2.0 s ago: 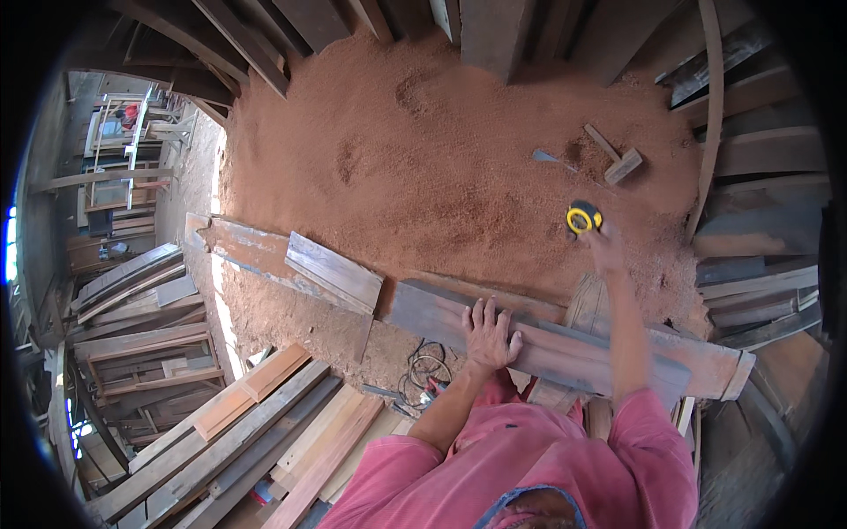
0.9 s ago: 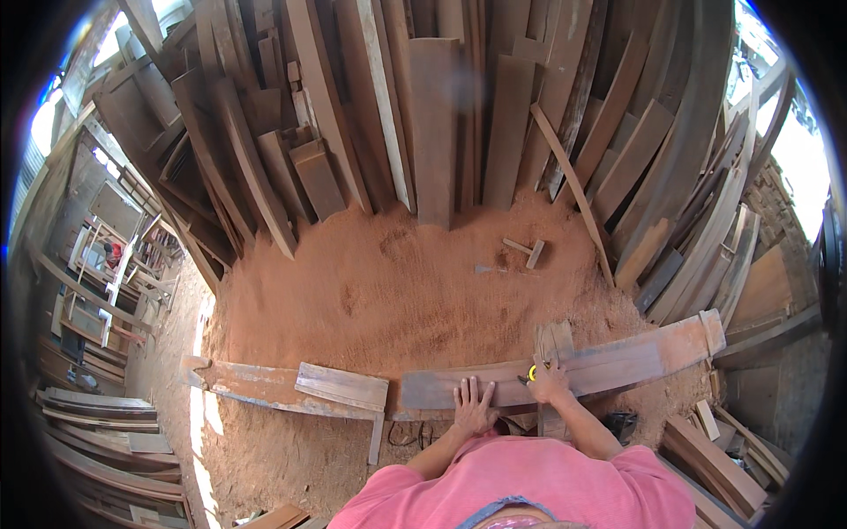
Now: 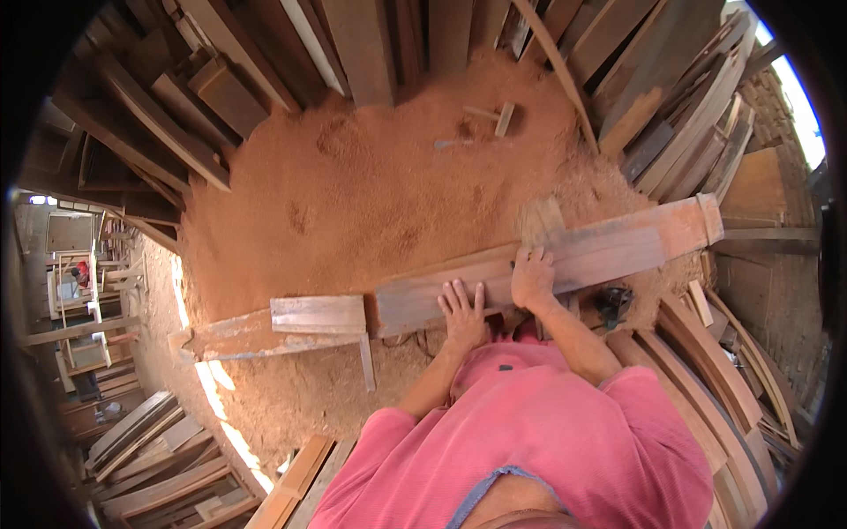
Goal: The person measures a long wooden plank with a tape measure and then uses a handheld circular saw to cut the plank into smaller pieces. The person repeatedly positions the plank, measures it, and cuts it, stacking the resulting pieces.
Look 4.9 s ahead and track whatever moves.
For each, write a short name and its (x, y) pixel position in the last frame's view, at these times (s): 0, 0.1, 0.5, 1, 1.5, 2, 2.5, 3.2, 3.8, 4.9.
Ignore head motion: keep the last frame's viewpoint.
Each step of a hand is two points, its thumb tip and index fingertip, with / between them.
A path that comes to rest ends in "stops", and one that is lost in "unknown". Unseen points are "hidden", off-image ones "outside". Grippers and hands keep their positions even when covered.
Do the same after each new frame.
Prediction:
yellow and black tape measure: (520, 263) (518, 263) (506, 265) (498, 298) (572, 270) (663, 243) (666, 241) (665, 231) (588, 278) (424, 129)
left hand: (484, 326)/(478, 289) (484, 323)/(479, 286) (480, 296)/(481, 285) (478, 295)/(485, 297) (379, 311)/(378, 308) (362, 295)/(363, 295) (364, 295)/(365, 300) (370, 294)/(367, 298) (370, 295)/(366, 293) (364, 346)/(354, 344)
right hand: (519, 282)/(525, 258) (518, 280)/(523, 256) (501, 289)/(491, 254) (490, 313)/(487, 285) (573, 280)/(565, 254) (663, 242)/(662, 229) (661, 240)/(662, 227) (667, 239)/(667, 216) (594, 291)/(582, 273) (544, 243)/(546, 240)

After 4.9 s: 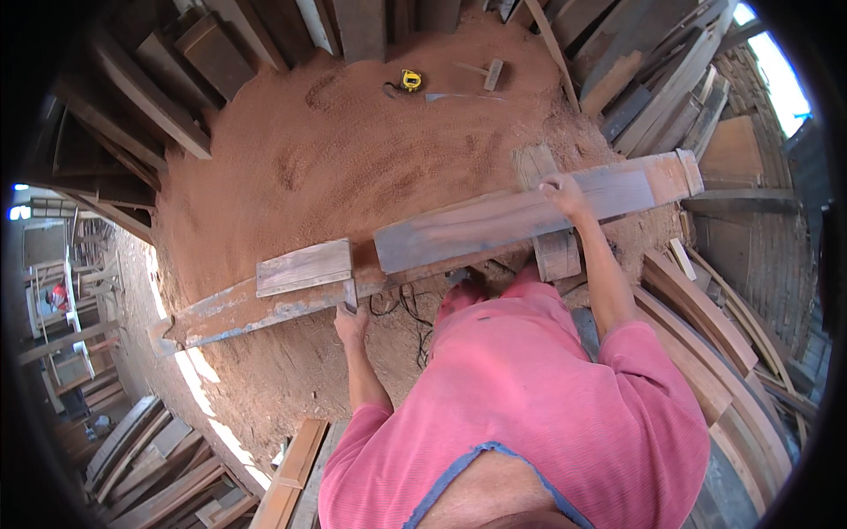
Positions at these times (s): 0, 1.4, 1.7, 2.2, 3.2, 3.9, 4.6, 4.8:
wooden saw guide board with crossbar: (304, 267) (500, 180) stops
left hand: (360, 308)/(349, 307) (465, 273)/(486, 242) (467, 272)/(491, 250) stops
right hand: (539, 186)/(540, 184) (510, 243)/(508, 240) (513, 245)/(511, 241) (533, 255)/(528, 256) outside/(509, 491) (533, 331)/(529, 339) (537, 309)/(534, 316) (550, 319)/(548, 323)

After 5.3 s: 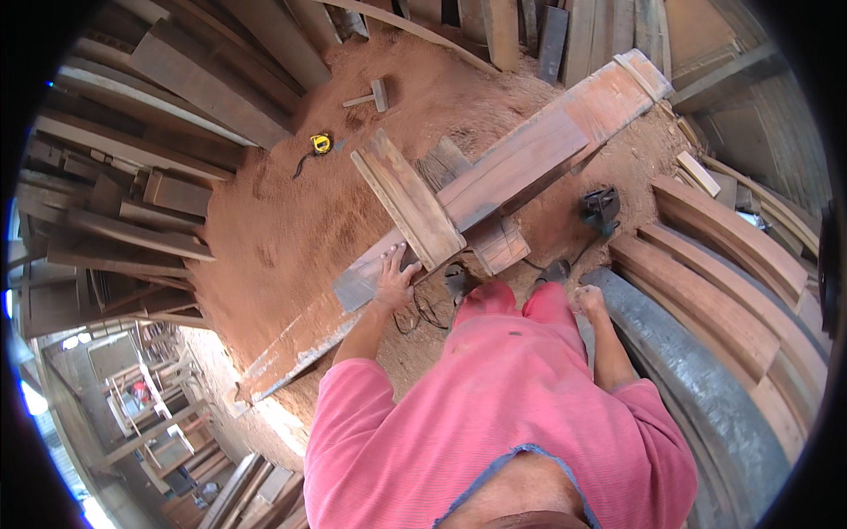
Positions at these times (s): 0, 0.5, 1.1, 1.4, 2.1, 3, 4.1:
yellow and black tape measure: (322, 144) (322, 144) (322, 144) (322, 144) (322, 144) (328, 142) (410, 257)
long gray-brown wooden plank: (461, 202) (461, 202) (472, 214) (475, 225) (476, 228) (468, 237) (473, 217)
wooden saw guide board with crossbar: (408, 200) (408, 200) (348, 232) (310, 264) (325, 259) stops
left hand: (409, 285)/(420, 267) (407, 293)/(417, 272) (338, 282)/(335, 273) (311, 316)/(306, 311) (358, 288)/(350, 272) (386, 240)/(373, 242) (413, 262)/(427, 265)
right hand: (576, 288)/(576, 293) (579, 264)/(578, 267) (504, 170)/(511, 168) (494, 198)/(504, 189) (426, 158)/(434, 146) (338, 150)/(329, 126) (428, 262)/(422, 251)

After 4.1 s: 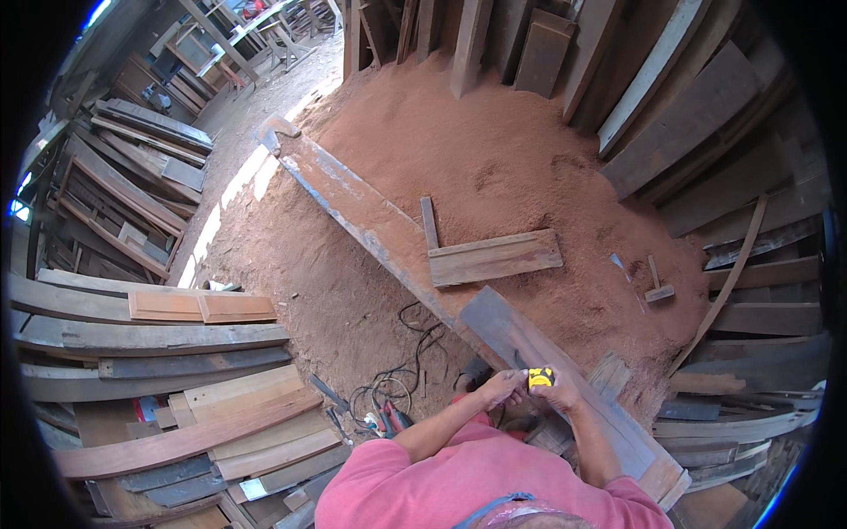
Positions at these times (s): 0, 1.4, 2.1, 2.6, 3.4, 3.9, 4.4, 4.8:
yellow and black tape measure: (540, 380) (629, 441) (649, 459) (650, 460) (584, 358) (620, 233) stops
long gray-brown wooden plank: (562, 380) (562, 380) (562, 380) (562, 380) (562, 380) (562, 380) (553, 395) (564, 390)
wooden saw guide board with crossbar: (495, 258) (495, 258) (495, 258) (495, 258) (495, 258) (491, 261) (512, 228) (571, 354)
left hand: (528, 374)/(524, 385) (453, 280)/(450, 278) (447, 275)/(441, 273) (449, 278)/(444, 277) (479, 292)/(477, 276) (456, 262)/(451, 246) (493, 233)/(496, 250) (544, 366)/(538, 354)
right hand: (533, 392)/(537, 378) (624, 446)/(638, 430) (646, 463)/(656, 451) (649, 461)/(657, 452) (581, 365)/(586, 352) (643, 288)/(662, 283) (536, 394)/(541, 393) (536, 399)/(541, 390)

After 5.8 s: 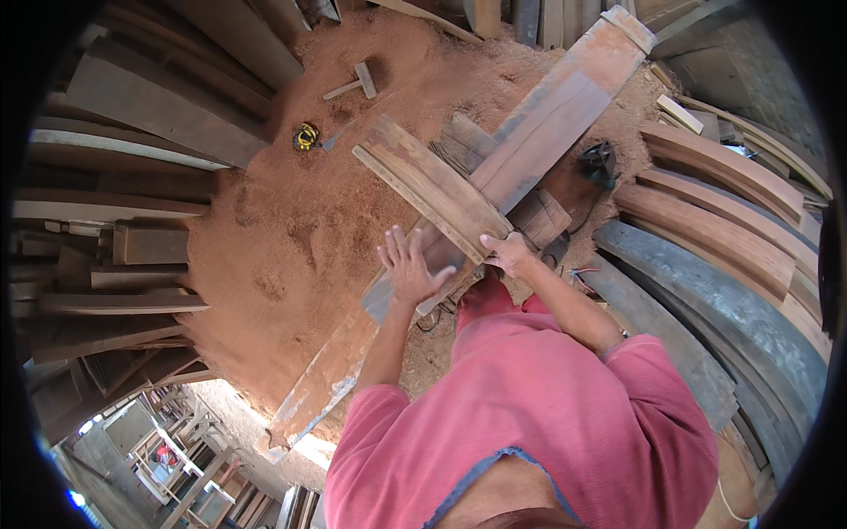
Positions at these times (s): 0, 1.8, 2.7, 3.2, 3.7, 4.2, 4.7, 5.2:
teal handheld circular saw: (598, 164) (598, 162) (601, 268) (605, 299) (614, 257) (568, 269) (538, 257) (532, 264)
left hand: (454, 268)/(415, 228) (426, 310)/(428, 288) (449, 279)/(450, 257) (460, 269)/(463, 248) (457, 269)/(460, 246) (455, 272)/(460, 248) (458, 282)/(434, 243) (453, 286)/(431, 247)
right hand: (482, 237)/(482, 230) (582, 183)/(584, 181) (600, 275)/(599, 274) (602, 310)/(603, 295) (611, 272)/(614, 261) (570, 292)/(569, 275) (545, 280)/(547, 257) (543, 282)/(542, 270)

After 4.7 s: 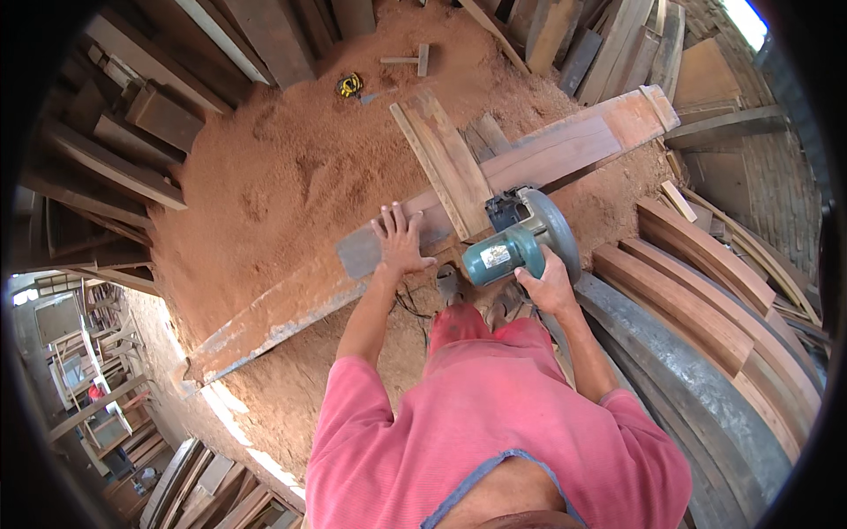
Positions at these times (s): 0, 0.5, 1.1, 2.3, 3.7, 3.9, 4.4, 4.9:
teal handheld circular saw: (521, 243) (517, 245) (495, 249) (483, 234) (471, 216) (469, 212) (465, 206) (463, 203)
right hand: (520, 270)/(527, 253) (519, 268)/(520, 259) (498, 277)/(503, 268) (486, 262)/(489, 253) (477, 241)/(475, 229) (474, 237)/(472, 226) (472, 231)/(469, 219) (469, 225)/(469, 217)

